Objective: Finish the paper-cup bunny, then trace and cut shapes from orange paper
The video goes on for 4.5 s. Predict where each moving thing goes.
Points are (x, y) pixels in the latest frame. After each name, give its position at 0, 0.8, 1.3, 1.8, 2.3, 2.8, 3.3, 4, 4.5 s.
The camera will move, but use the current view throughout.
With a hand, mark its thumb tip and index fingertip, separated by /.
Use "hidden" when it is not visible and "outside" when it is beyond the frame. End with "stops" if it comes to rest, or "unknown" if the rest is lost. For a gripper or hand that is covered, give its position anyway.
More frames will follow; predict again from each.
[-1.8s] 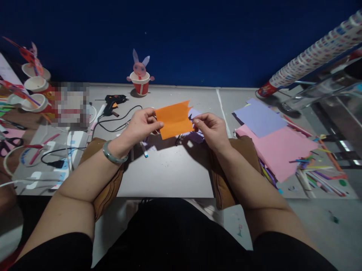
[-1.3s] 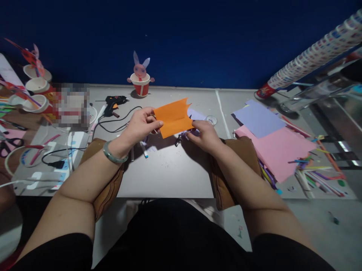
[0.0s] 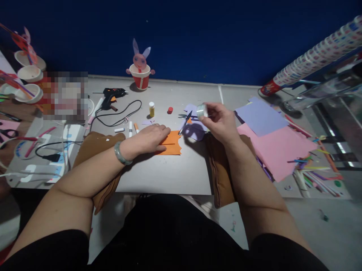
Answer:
orange paper sheet: (169, 143) (172, 143) (168, 135) (169, 138) (169, 134) (171, 131) stops
clear tape roll: (202, 111) (188, 127) (172, 148) (169, 146) (171, 137) (169, 141) stops
left hand: (163, 144)/(164, 139) (162, 130)/(166, 128) (166, 126)/(173, 119) (165, 135)/(165, 136) (168, 138)/(171, 137) (166, 135)/(172, 132) (166, 134)/(171, 133) (164, 142)/(167, 146) (160, 143)/(165, 148)
right hand: (198, 114)/(200, 103) (184, 132)/(185, 123) (172, 154)/(172, 147) (168, 153)/(163, 142) (167, 140)/(166, 132) (172, 147)/(166, 136) (173, 148)/(167, 138) (172, 149)/(169, 139) (172, 148)/(171, 140)

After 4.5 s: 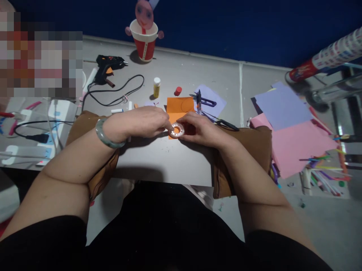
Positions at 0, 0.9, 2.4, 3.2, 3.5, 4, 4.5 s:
black pen: (199, 105) (199, 105) (199, 105) (204, 110) (215, 104) (232, 57) (191, 82)
black scissors: (210, 110) (210, 110) (213, 108) (215, 104) stops
left hand: (164, 130)/(169, 135) (163, 132)/(168, 137) (160, 141)/(180, 139) (156, 145)/(179, 137) stops
right hand: (177, 136)/(176, 127) (176, 137)/(175, 127) (215, 114)/(216, 104) (202, 107)/(197, 108) (207, 104)/(205, 105) (212, 57)/(208, 66) (181, 87)/(181, 98)

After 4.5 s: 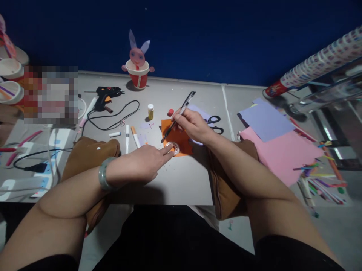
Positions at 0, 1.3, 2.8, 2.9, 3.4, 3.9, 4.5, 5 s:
black pen: (178, 117) (163, 120) (200, 147) (201, 152) (187, 181) (178, 188) (172, 193) (160, 187)
left hand: (153, 165)/(176, 154) (154, 166)/(173, 156) (156, 169)/(173, 156) (155, 169)/(174, 154) (156, 169)/(174, 157) (157, 168)/(173, 157) (156, 165)/(171, 158) (159, 163)/(167, 161)
right hand: (172, 114)/(173, 120) (160, 126)/(165, 129) (195, 141)/(192, 144) (195, 146)/(192, 147) (185, 169)/(180, 167) (178, 175)/(171, 172) (170, 179)/(164, 176) (165, 170)/(161, 169)

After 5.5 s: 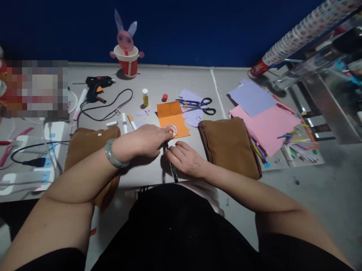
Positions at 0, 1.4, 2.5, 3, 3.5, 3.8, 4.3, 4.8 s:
clear tape roll: (172, 131) (173, 130) (173, 131) (173, 131) (172, 131) (172, 131) (172, 128) (206, 89)
black pen: (171, 163) (172, 161) (199, 140) (200, 122) (198, 144) (214, 141) (186, 116) (225, 83)
left hand: (158, 147)/(170, 139) (158, 147)/(170, 140) (157, 147)/(171, 139) (157, 148)/(172, 138) (157, 147)/(172, 139) (158, 145)/(169, 140) (160, 120)/(164, 120) (155, 117)/(161, 113)
right hand: (169, 154)/(165, 154) (170, 153)/(165, 154) (191, 140)/(186, 137) (193, 121)/(187, 124) (189, 145)/(185, 142) (202, 139)/(197, 132) (169, 131)/(178, 121) (203, 93)/(217, 83)

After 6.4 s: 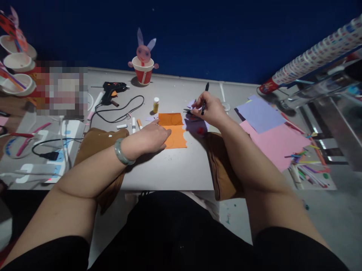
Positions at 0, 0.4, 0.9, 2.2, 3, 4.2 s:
black pen: (205, 99) (209, 119) (192, 121) (186, 129) stops
small red cap: (200, 130) (201, 133) (182, 131) (176, 143) stops
left hand: (163, 143)/(163, 140) (163, 140)/(163, 140) (164, 141)/(164, 139) (164, 140)/(162, 140) (163, 140)/(164, 139) (175, 147)/(177, 150)
right hand: (190, 111)/(196, 106) (201, 133)/(201, 128) (182, 135)/(184, 132) (176, 143)/(176, 142) (175, 146)/(175, 142) (177, 146)/(177, 142)

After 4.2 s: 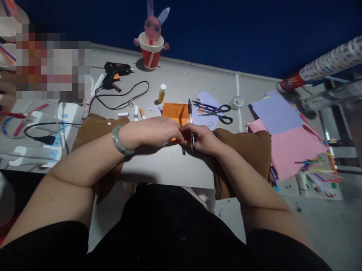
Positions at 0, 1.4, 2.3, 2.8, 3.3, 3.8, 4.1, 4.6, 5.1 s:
black pen: (191, 125) (238, 137) (185, 164) (184, 164) (189, 167) (223, 149) (203, 108) (184, 111) (195, 111)
right hand: (180, 141)/(181, 136) (232, 156)/(247, 120) (181, 156)/(177, 155) (180, 155)/(176, 156) (184, 157)/(181, 161) (199, 144)/(199, 144) (185, 116)/(189, 122) (176, 121)/(183, 125) (182, 119)/(186, 123)

